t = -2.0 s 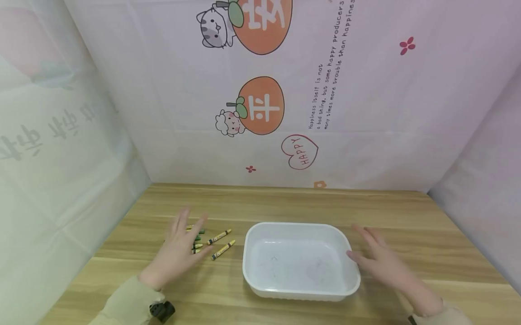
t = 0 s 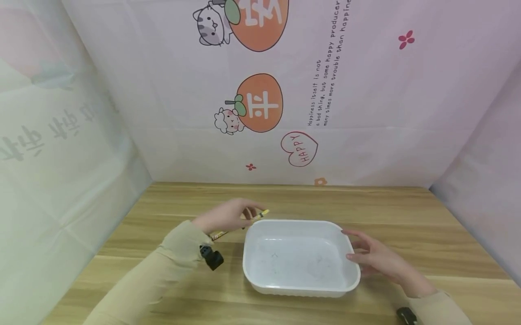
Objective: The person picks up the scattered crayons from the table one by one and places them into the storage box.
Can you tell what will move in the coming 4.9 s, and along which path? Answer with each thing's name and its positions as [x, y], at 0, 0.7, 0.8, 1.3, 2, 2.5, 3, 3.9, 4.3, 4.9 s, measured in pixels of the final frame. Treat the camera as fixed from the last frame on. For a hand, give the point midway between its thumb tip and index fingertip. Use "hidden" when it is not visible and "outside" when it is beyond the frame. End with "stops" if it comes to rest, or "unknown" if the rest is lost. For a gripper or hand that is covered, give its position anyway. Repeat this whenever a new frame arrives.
yellow crayon: [257, 218] [303, 243] [306, 246] stops
yellow crayon: [219, 235] [219, 235] [219, 235] [219, 235] hidden hidden hidden [221, 234] [221, 233] [234, 223]
left hand: [265, 218] [312, 244] [315, 246] [314, 248] [303, 233] [270, 220] [241, 227] [228, 233] [229, 234] [242, 225]

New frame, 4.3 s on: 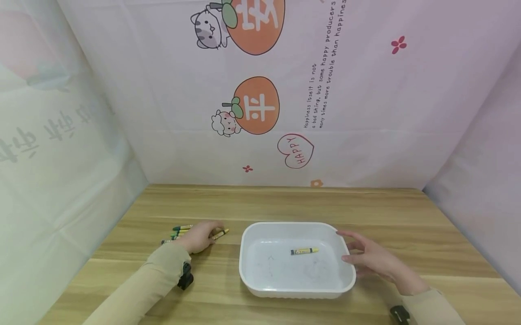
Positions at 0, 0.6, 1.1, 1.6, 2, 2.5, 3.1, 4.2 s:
yellow crayon: [218, 235] [231, 225] [289, 232] [313, 254] [313, 260] stops
left hand: [225, 236] [239, 227] [295, 236] [317, 256] [316, 258] [315, 258] [313, 243] [238, 233]

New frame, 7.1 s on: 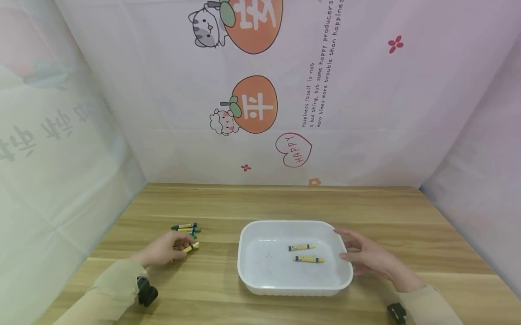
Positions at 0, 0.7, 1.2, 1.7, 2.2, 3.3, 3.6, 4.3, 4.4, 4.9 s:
yellow crayon: [188, 248] [232, 232] [282, 232] [303, 249] stops
left hand: [197, 249] [242, 232] [291, 234] [313, 251] [316, 252] [302, 238] [288, 235] [246, 236] [236, 238] [198, 243]

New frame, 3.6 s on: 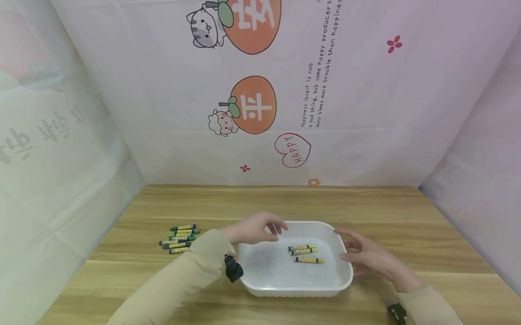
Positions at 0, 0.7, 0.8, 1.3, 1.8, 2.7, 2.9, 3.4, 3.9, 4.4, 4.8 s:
yellow crayon: [181, 250] [181, 250] [181, 250] [181, 250] [185, 249] [187, 247] [190, 240] [229, 225] [281, 226] [303, 246] [308, 254]
left hand: [288, 235] [245, 237] [235, 239] [198, 245] [195, 249] [195, 247] [200, 240] [240, 224] [292, 225] [314, 247] [318, 253]

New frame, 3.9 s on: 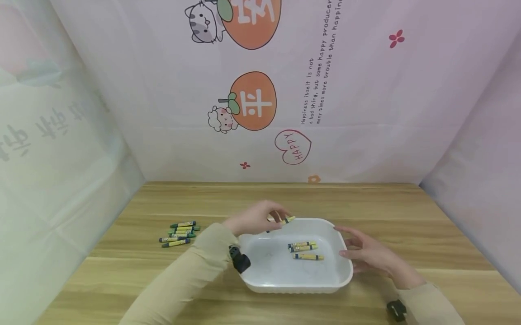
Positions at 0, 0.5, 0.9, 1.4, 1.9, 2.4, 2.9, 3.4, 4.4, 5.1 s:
yellow crayon: [282, 224] [303, 244] [309, 252] stops
left hand: [292, 223] [314, 244] [319, 251] [317, 247] [308, 240] [278, 232] [228, 225] [190, 232] [186, 245] [189, 249]

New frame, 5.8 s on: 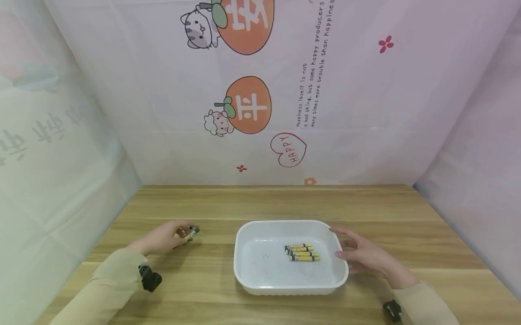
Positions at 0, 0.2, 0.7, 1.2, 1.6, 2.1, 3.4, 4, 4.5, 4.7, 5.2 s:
dark blue crayon: [189, 236] [204, 229] [267, 229] [297, 254] [302, 260] [303, 270] stops
left hand: [199, 232] [215, 227] [278, 229] [309, 253] [313, 261] [315, 258] [253, 230] [200, 242] [178, 247] [178, 248] [183, 250]

